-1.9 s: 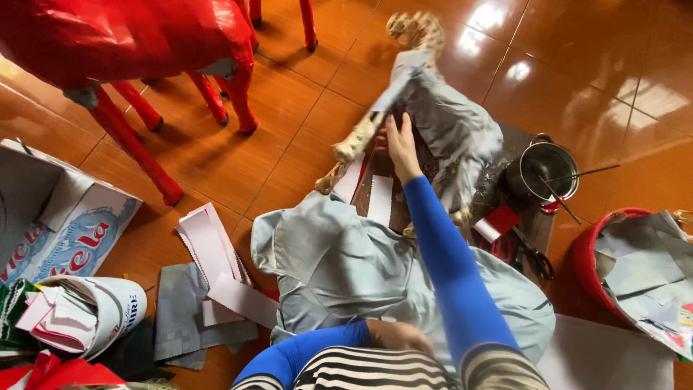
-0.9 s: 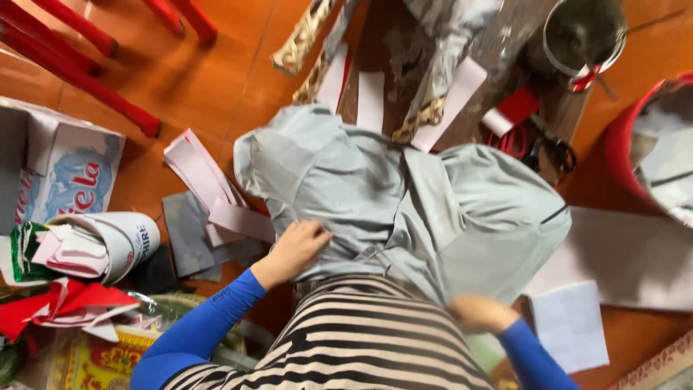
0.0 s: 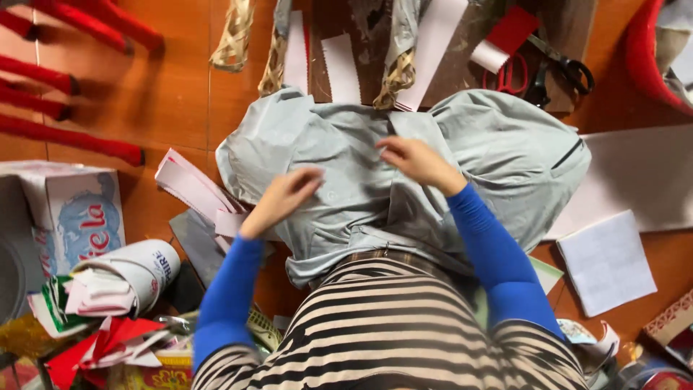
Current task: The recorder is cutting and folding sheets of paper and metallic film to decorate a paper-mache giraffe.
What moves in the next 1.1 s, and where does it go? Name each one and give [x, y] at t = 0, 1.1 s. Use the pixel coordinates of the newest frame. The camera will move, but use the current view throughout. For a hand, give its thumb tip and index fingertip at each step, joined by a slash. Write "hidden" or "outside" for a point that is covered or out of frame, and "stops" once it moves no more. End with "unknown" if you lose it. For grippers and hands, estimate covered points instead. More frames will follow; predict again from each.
paper-mache giraffe on woven frame: [401, 27] outside
left hand: [318, 185]/[322, 173] outside/[352, 18]

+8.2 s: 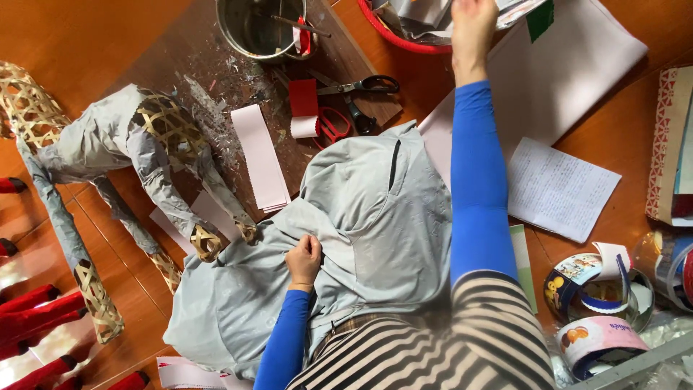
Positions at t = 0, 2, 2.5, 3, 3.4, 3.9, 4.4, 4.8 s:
gold foil sheet with tan back: hidden hidden hidden outside outside [231, 249] [207, 254] [212, 261]
left hand: [315, 235]/[313, 244] [315, 233]/[314, 241] [313, 234]/[312, 243] [321, 234]/[319, 243] [364, 276]/[355, 263] [256, 268]/[236, 258] [230, 272]/[205, 262] [227, 272]/[216, 260]

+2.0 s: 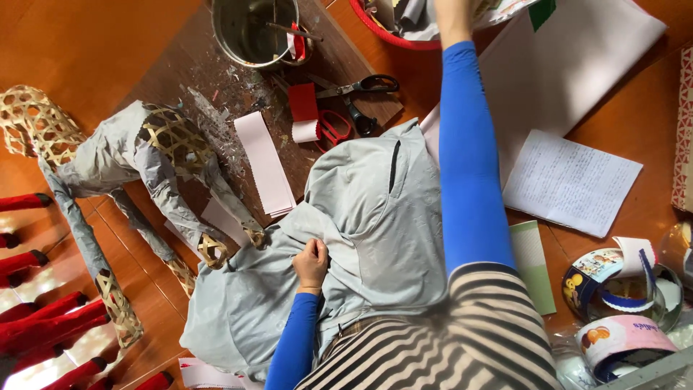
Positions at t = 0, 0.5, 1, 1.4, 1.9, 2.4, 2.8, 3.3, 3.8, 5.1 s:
gold foil sheet with tan back: hidden hidden outside outside [237, 256] [213, 262] [219, 268] [225, 257] [259, 242] [264, 248]
left hand: [321, 239]/[320, 247] [319, 240]/[318, 249] [327, 240]/[325, 249] [370, 282]/[360, 269] [261, 276]/[242, 265] [236, 280]/[212, 269] [233, 279]/[223, 267] [240, 286]/[234, 265] [285, 270]/[272, 251] [264, 273]/[271, 261]

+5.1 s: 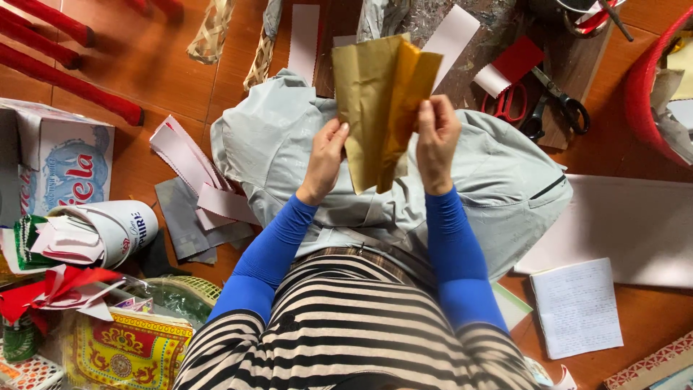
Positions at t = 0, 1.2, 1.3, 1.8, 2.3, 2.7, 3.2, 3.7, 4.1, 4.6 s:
gold foil sheet with tan back: [381, 108] [393, 98] [385, 100] [381, 108] [365, 115] [383, 121] [351, 111] [323, 112] [325, 108] [289, 97]
red-handled scissors: [507, 100] [507, 100] [507, 100] [507, 100] [507, 100] [507, 100] [507, 100] [522, 103] [502, 112] [440, 214]
left hand: [349, 125]/[361, 123] [381, 137]/[372, 105] [385, 138]/[376, 104] [372, 137]/[372, 113] [352, 121]/[346, 99] [343, 125]/[340, 107] [313, 119]/[312, 120] [286, 117]/[286, 107] [287, 115]/[285, 102] [250, 114]/[245, 100]
right hand: [424, 101]/[418, 110] [389, 110]/[387, 105] [388, 112]/[389, 110] [387, 112]/[392, 118] [386, 117]/[391, 122] [439, 102]/[457, 95] [467, 101]/[472, 88] [517, 105]/[538, 93] [506, 106]/[503, 105] [431, 233]/[430, 206]

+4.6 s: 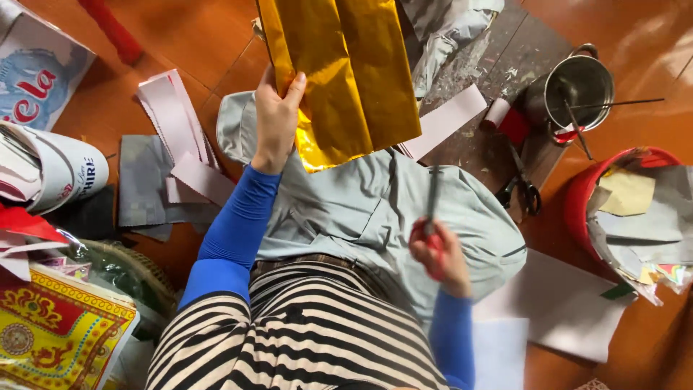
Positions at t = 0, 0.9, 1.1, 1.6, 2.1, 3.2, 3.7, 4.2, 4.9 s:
gold foil sheet with tan back: [344, 76] [365, 86] [371, 86] [395, 112] [391, 143] [347, 139] [370, 134] [403, 150] [410, 169]
narrow gold foil strip: hidden hidden hidden hidden hidden [423, 142] [423, 142] [423, 142] [445, 129]
red-handled scissors: [430, 230] [388, 211] [389, 213] [395, 212] [391, 212] [379, 179] [471, 182] [505, 158] [495, 176]
left hand: [303, 75]/[302, 60] [325, 83]/[323, 66] [332, 87]/[331, 68] [356, 110]/[359, 102] [363, 138]/[365, 130] [336, 141]/[340, 133] [356, 134]/[357, 127] [387, 156]/[397, 148] [406, 162]/[410, 164]
right hand: [416, 244]/[417, 222] [374, 217]/[370, 209] [375, 217]/[372, 213] [384, 212]/[372, 207] [379, 208]/[370, 206] [368, 170]/[365, 172] [464, 170]/[470, 163] [507, 158]/[523, 155] [420, 170]/[417, 160]

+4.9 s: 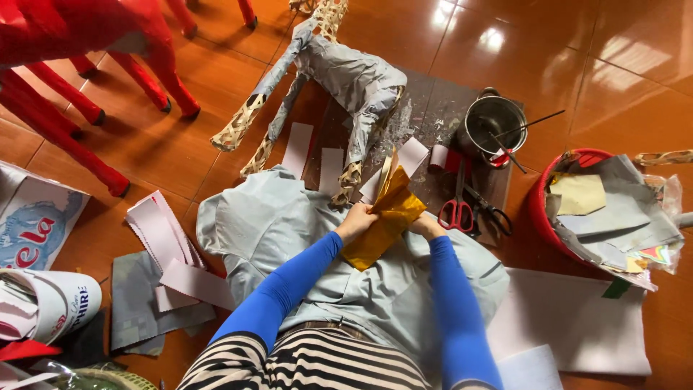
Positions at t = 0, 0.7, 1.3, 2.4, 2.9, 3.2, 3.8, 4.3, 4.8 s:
gold foil sheet with tan back: [384, 222] [392, 210] [398, 213] [405, 193] [406, 198] [385, 199] [448, 190] [617, 236] [647, 263]
narrow gold foil strip: [392, 182] [431, 159] [483, 164] [457, 194] [453, 181] [419, 173] hidden hidden hidden
left hand: [378, 217]/[382, 217] [376, 205]/[382, 208] [376, 211]/[382, 209] [380, 188]/[384, 184] [380, 186]/[375, 171] [354, 175]/[347, 162] [369, 187]/[372, 184] [382, 319]/[389, 321] [459, 284]/[470, 286]
right hand: [394, 220]/[389, 212] [435, 191]/[420, 173] [443, 191]/[436, 165] [425, 187]/[410, 177] [407, 197]/[408, 185] [391, 199]/[395, 184] [456, 207]/[457, 196] [617, 247]/[618, 252] outside

